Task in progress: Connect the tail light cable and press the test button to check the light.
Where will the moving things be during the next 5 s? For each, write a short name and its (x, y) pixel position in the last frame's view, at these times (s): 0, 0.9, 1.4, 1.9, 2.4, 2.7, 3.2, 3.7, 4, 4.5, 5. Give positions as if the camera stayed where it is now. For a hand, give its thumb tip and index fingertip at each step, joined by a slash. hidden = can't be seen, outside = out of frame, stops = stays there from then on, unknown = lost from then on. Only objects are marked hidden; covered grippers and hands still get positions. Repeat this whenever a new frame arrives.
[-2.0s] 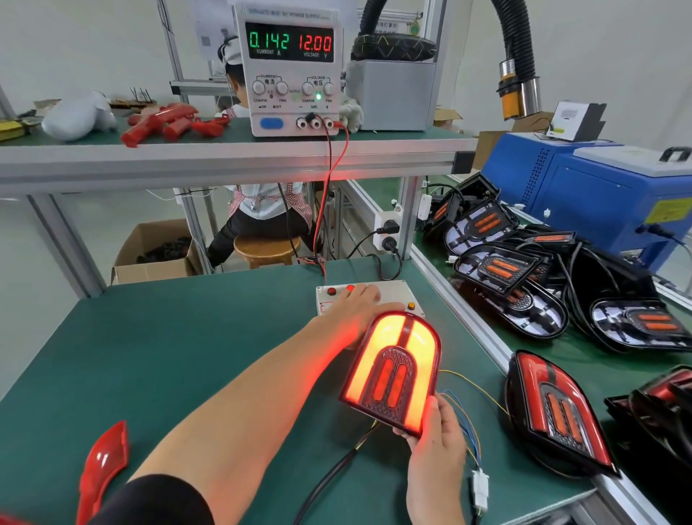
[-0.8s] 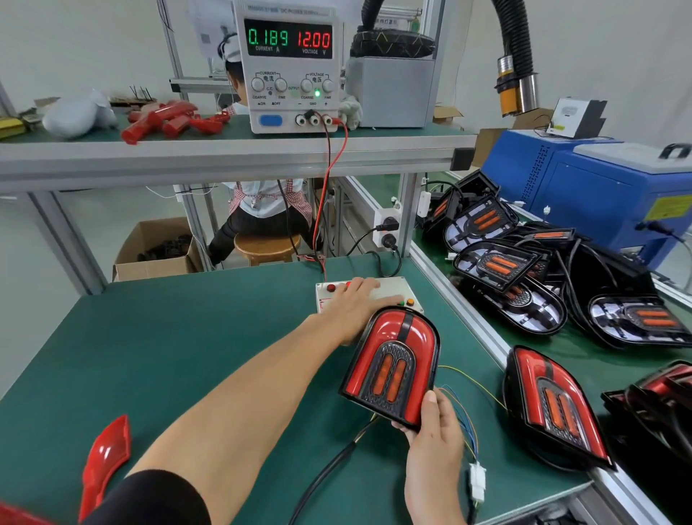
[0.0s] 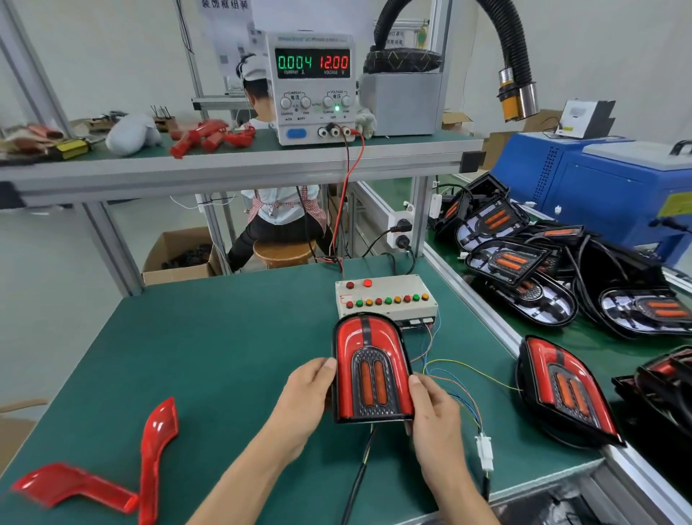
red and black tail light: (371, 368) (278, 391) (271, 396) (265, 399) stops
white connector with coloured test wires: (484, 450) (484, 450) (473, 448) (406, 405) (401, 399) (402, 400) (391, 402) (398, 429) stops
black tail light cable: (356, 487) (299, 506) (297, 511) (414, 500) (403, 488) (404, 485) (394, 495) (412, 481) (307, 513) (348, 476) (361, 440)
left hand: (332, 358)/(352, 377) (233, 392)/(237, 429) (232, 391)/(240, 385) (398, 395)/(423, 416) (403, 389)/(429, 402) (404, 394)/(424, 406) (398, 395)/(418, 406) (311, 405)/(330, 438) (257, 393)/(316, 424) (303, 440)/(297, 467) (336, 439)/(330, 464)
right hand: (410, 376)/(391, 380) (404, 435)/(395, 426) (457, 453)/(474, 467) (395, 407)/(396, 435) (396, 404)/(394, 443) (397, 404)/(392, 441) (384, 413)/(378, 444) (390, 377)/(379, 379) (320, 404)/(332, 416) outside/(321, 519) (413, 440)/(397, 423)

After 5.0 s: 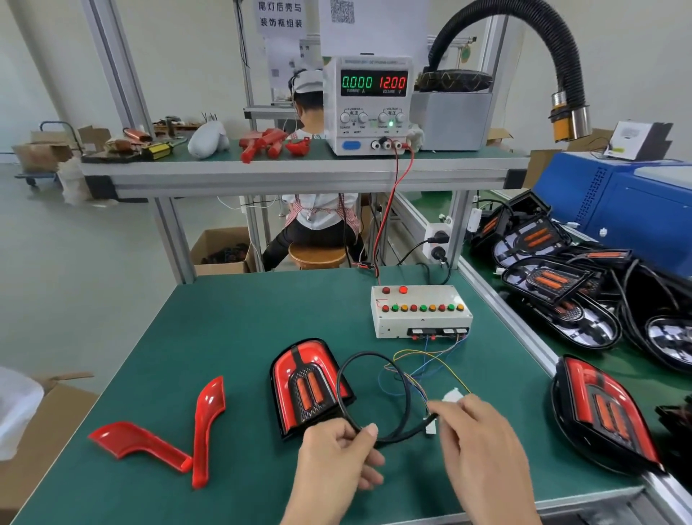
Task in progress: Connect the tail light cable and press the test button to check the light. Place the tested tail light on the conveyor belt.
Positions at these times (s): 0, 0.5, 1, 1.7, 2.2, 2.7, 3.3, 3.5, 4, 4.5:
red and black tail light: (309, 384) (309, 384) (309, 384) (311, 385) (293, 379) (336, 405) (349, 402) (371, 396) (576, 362) (618, 383)
black tail light cable: (394, 435) (371, 439) (364, 452) (365, 442) (387, 418) (318, 474) (319, 476) (343, 474) (546, 436) (589, 446)
left hand: (372, 429)/(365, 451) (378, 451)/(377, 461) (336, 440)/(327, 491) (283, 387)/(282, 403) (271, 392)/(285, 401) (308, 378)/(318, 376) (323, 378)/(329, 374) (346, 369)/(347, 362) (526, 352)/(536, 348) (563, 380)/(589, 383)
right hand: (446, 441)/(431, 421) (400, 416)/(406, 389) (388, 409)/(395, 383) (405, 411)/(413, 379) (422, 406)/(451, 386) (368, 412)/(366, 383) (369, 389)/(351, 387) (401, 377)/(384, 386) (613, 343)/(588, 363) (663, 366)/(665, 373)

